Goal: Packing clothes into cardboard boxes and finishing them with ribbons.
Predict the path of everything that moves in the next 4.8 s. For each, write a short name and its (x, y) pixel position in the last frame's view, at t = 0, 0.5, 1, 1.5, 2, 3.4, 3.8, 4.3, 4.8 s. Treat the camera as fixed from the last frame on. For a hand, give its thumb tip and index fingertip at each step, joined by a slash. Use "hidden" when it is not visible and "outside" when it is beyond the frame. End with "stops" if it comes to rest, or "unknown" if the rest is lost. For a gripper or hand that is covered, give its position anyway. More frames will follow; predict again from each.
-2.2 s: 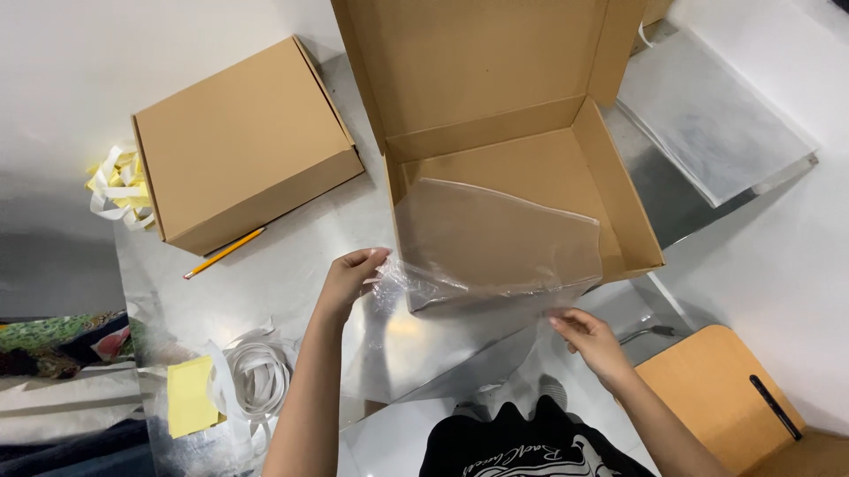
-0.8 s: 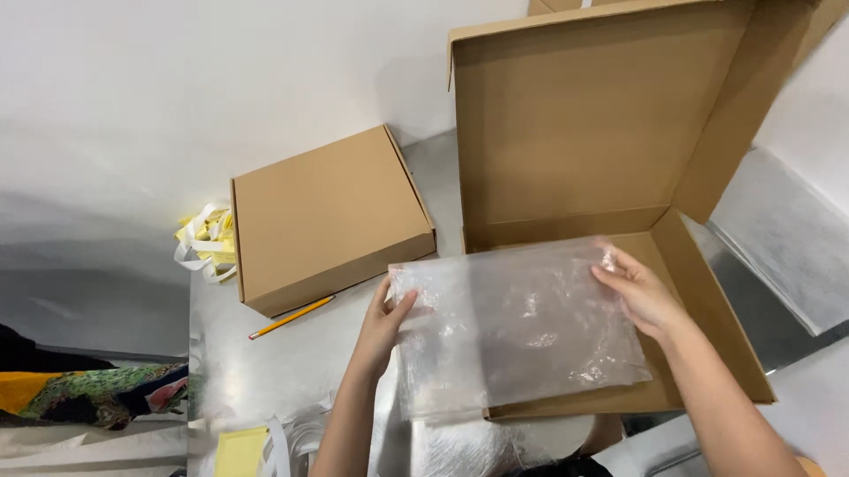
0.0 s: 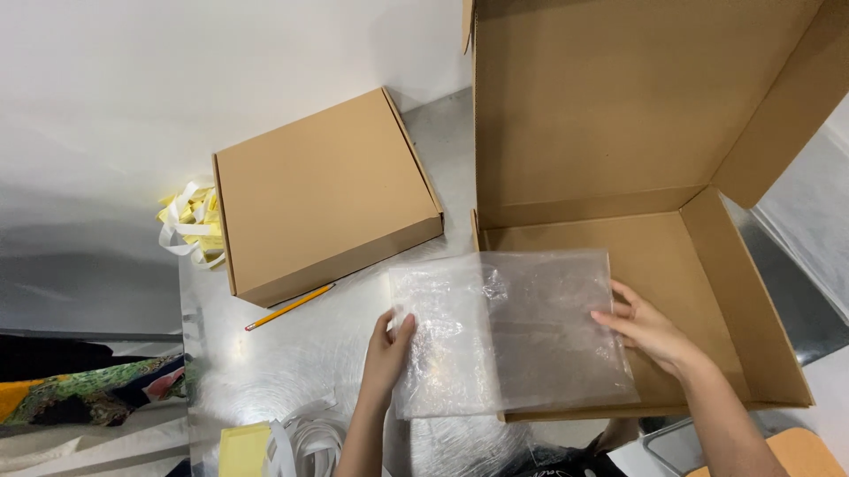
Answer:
clear plastic bag: (509, 333) (520, 318) (776, 326) outside (821, 218) (822, 216) (803, 219) (815, 205) (831, 207)
left hand: (410, 317)/(401, 310) (413, 350)/(417, 373) (714, 332)/(704, 304) (828, 189)/(793, 186) (751, 228)/(754, 235) outside/(820, 134) (767, 182)/(774, 164) outside/(844, 217) outside/(839, 211)
right hand: (596, 315)/(604, 280) (633, 325)/(627, 330) outside outside outside (818, 226)/outside (820, 223)/outside (820, 232)/(846, 193) (828, 263)/outside

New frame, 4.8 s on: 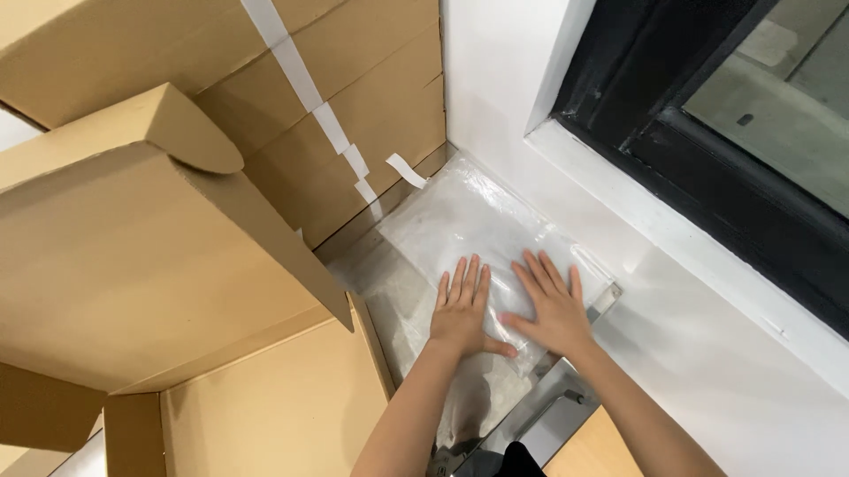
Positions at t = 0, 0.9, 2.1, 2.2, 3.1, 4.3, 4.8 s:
clear plastic bag: (494, 256) (498, 303) stops
brown cardboard mailer box: (192, 318) (192, 318) (320, 422) (322, 430) (321, 428) (314, 438) (290, 302)
left hand: (519, 357)/(486, 270) outside outside outside outside outside outside
right hand: (498, 318)/(511, 266) (400, 320)/(390, 304) outside outside outside/(439, 460) outside (378, 402)/(400, 359)

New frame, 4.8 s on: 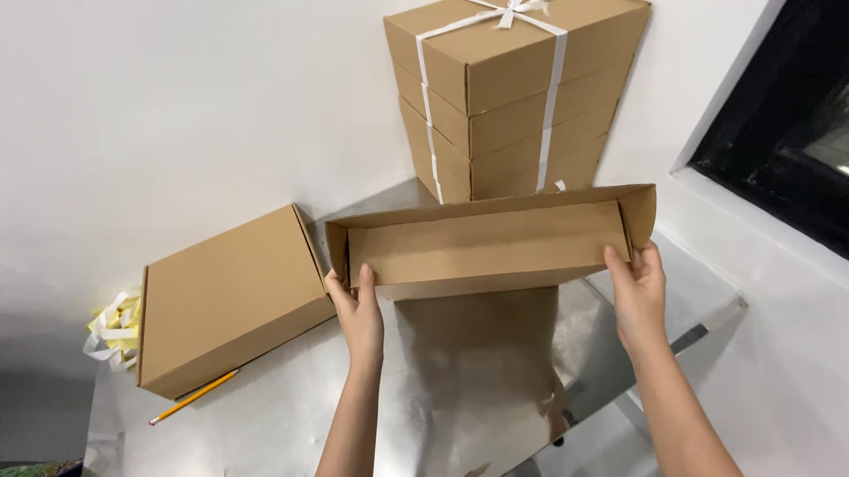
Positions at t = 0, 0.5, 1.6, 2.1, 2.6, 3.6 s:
brown cardboard mailer box: (488, 248) (477, 211) (475, 209) (474, 209) (485, 226) (271, 313)
left hand: (364, 275)/(349, 268) (363, 228)/(346, 227) (362, 205)/(325, 181) (373, 220)/(349, 203) (375, 275)/(354, 261) (73, 466)/(24, 449)
right hand: (607, 249)/(622, 229) (584, 190)/(597, 177) (582, 179)/(615, 143) (578, 182)/(590, 157) (606, 207)/(614, 181) (395, 269)/(403, 252)

